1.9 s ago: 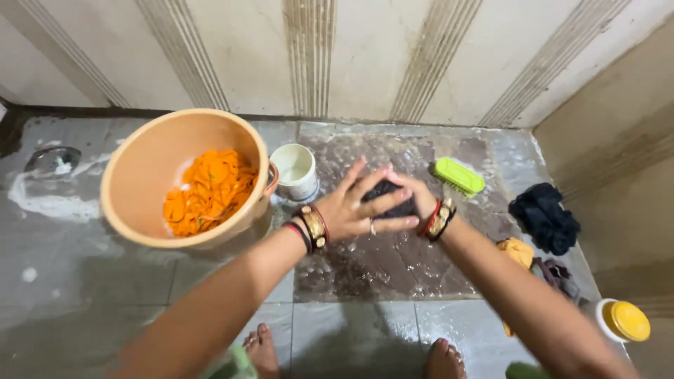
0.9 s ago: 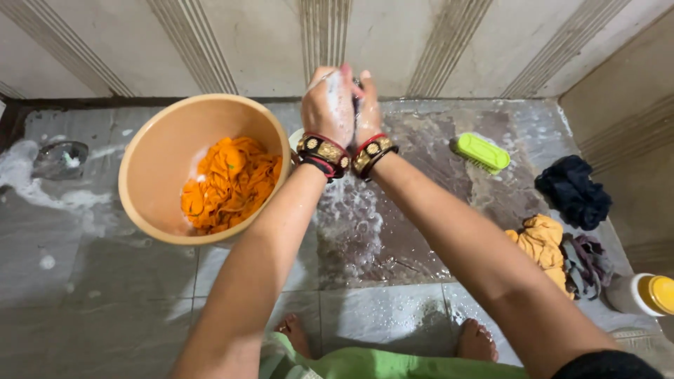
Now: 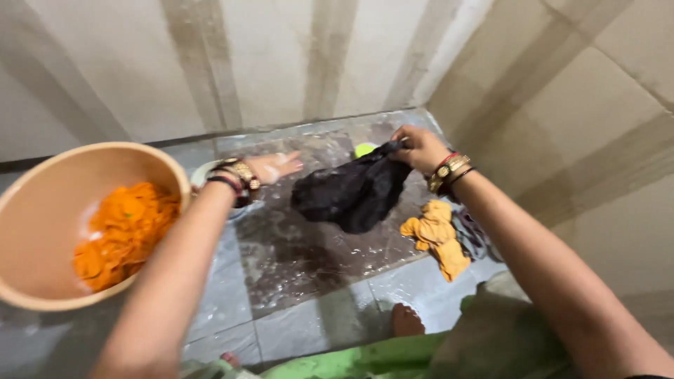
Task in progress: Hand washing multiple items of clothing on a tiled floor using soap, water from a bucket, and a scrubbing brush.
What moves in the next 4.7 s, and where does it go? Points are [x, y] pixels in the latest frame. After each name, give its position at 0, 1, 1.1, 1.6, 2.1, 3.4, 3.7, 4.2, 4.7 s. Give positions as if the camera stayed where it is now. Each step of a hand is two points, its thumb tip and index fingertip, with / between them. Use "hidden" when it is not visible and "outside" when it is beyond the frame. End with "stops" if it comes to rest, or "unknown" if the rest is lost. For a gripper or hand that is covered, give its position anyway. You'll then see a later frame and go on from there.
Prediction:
dark purple-black garment: [353, 192] [475, 226] stops
plain orange garment: [135, 223] [135, 223] [135, 223] [135, 223] [188, 248] [176, 261] [144, 259] [142, 85] [331, 141]
peach plastic bucket: [90, 226] [90, 226] [90, 226] [145, 252] [169, 256] [176, 269] [160, 247] [104, 244] [104, 244]
left hand: [301, 165]/[306, 155] [197, 166]/[187, 159] [162, 181]/[156, 177] [123, 241]/[108, 223] [177, 274]/[183, 269] [144, 221]/[137, 222] [131, 204]/[133, 213] [125, 84]/[134, 83] [274, 135]/[275, 134]
right hand: [389, 161]/[393, 149] [260, 255]/[241, 239] [202, 289]/[169, 266] [204, 296]/[200, 298] [222, 302]/[213, 301] [228, 300]/[225, 298] [208, 312]/[212, 284] [172, 103]/[175, 106] [365, 21]/[376, 32]

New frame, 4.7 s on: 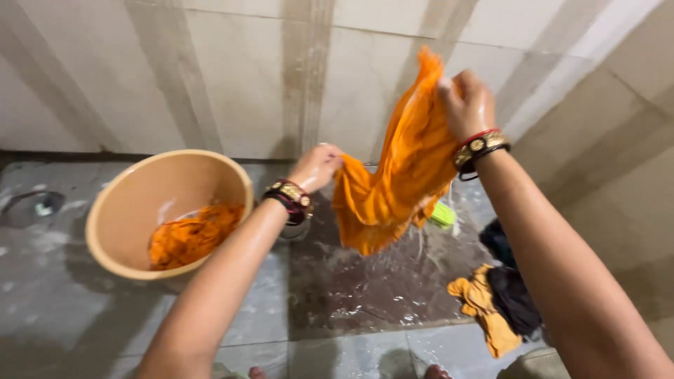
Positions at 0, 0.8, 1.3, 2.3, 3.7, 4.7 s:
plain orange garment: [398, 174] [389, 248] [401, 250] [406, 233] [436, 217] [436, 217]
small white plastic tub: [296, 227] [296, 227] [296, 227] [296, 227] [388, 295] [282, 208]
left hand: [343, 160]/[344, 160] [312, 228]/[309, 229] [334, 250]/[329, 248] [353, 287]/[363, 266] [399, 266]/[399, 261] [301, 210]/[290, 205]
right hand: [449, 75]/[457, 85] [441, 245]/[447, 246] [424, 210]/[425, 202] [454, 229]/[460, 235] [391, 292]/[406, 266] [390, 285]/[408, 253]

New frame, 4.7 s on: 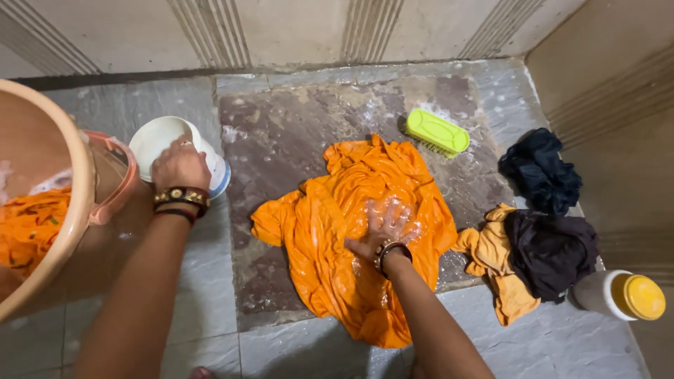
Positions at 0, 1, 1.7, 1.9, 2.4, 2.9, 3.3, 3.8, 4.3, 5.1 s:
plain orange garment: [358, 234] [347, 245] [360, 216] [362, 219] [369, 236] [368, 225] [365, 250] [366, 257] [364, 262] [341, 195]
left hand: [211, 158]/[195, 151] [350, 221]/[343, 211] [348, 198]/[342, 177] [344, 166]/[334, 149] [343, 172]/[341, 158] [362, 211]/[350, 186] [361, 250]/[358, 240] [353, 219]/[348, 222] [354, 189]/[345, 204] [351, 272]/[352, 246]
right hand: [345, 247]/[371, 203] [354, 215]/[359, 198] [355, 195]/[352, 170] [354, 169]/[352, 145] [353, 158]/[354, 148] [372, 189]/[370, 175] [363, 240]/[367, 223] [360, 227]/[366, 225] [362, 197]/[365, 199] [356, 257]/[358, 245]

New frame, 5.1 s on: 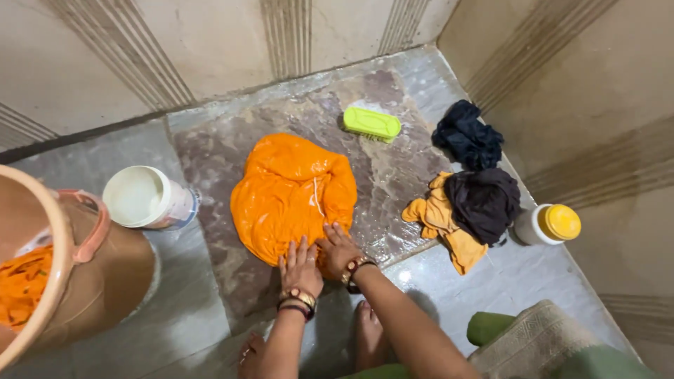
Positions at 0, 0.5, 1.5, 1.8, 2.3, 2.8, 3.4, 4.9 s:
plain orange garment: [295, 198] [297, 214] [299, 210] [306, 226] [290, 190] [310, 217] [307, 218] [322, 253]
left hand: [319, 263]/[315, 241] [258, 249]/[237, 236] [293, 189]/[288, 183] [304, 221]/[288, 216] [281, 175]/[267, 167] [302, 180]/[295, 179] [307, 207]/[297, 195] [319, 243]/[315, 217]
right hand: [320, 249]/[320, 238] [352, 214]/[363, 197] [302, 194]/[299, 181] [308, 221]/[318, 196] [293, 178]/[303, 162] [317, 191]/[319, 189] [310, 200]/[314, 193] [329, 240]/[327, 218]

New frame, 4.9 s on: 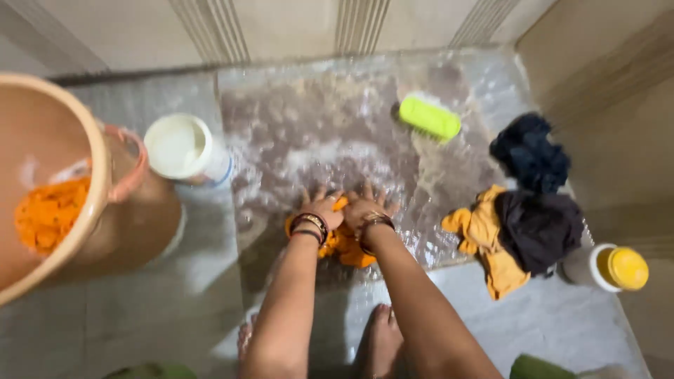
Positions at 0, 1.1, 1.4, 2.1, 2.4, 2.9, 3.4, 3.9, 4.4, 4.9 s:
plain orange garment: [339, 232] [306, 191] [320, 151] [144, 307] stops
left hand: [338, 221]/[339, 193] [236, 187]/[232, 180] [166, 107]/[157, 87] [83, 306]/[74, 205] outside outside outside outside outside outside
right hand: [348, 219]/[350, 196] [391, 153]/[388, 148] [479, 51]/[494, 36] [490, 132]/[478, 112] [394, 156]/[395, 130] [282, 151]/[286, 134] outside outside unknown

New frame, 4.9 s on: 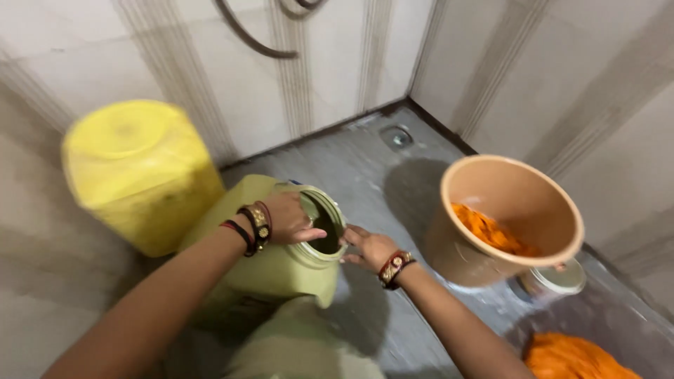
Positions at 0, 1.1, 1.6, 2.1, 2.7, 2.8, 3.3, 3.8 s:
small white plastic tub: [553, 280] [416, 296] [407, 288] [406, 293] [380, 288] [377, 290] [393, 282] [354, 283]
olive green jerrycan: [263, 253] [290, 260] [284, 264] [263, 263] [260, 257] [258, 257] [256, 266] [244, 242]
left hand: [320, 236]/[287, 232] [382, 311]/[366, 285] [383, 316]/[377, 294] [363, 316]/[357, 295] [348, 313]/[341, 289] [346, 311]/[333, 287] [363, 309]/[362, 293] [276, 292]/[265, 262]
right hand: [347, 265]/[346, 244] [409, 322]/[406, 321] [384, 319]/[380, 304] [395, 318]/[393, 315] [364, 318]/[355, 304] [371, 312]/[368, 308] [355, 307]/[342, 285] [363, 306]/[364, 301]

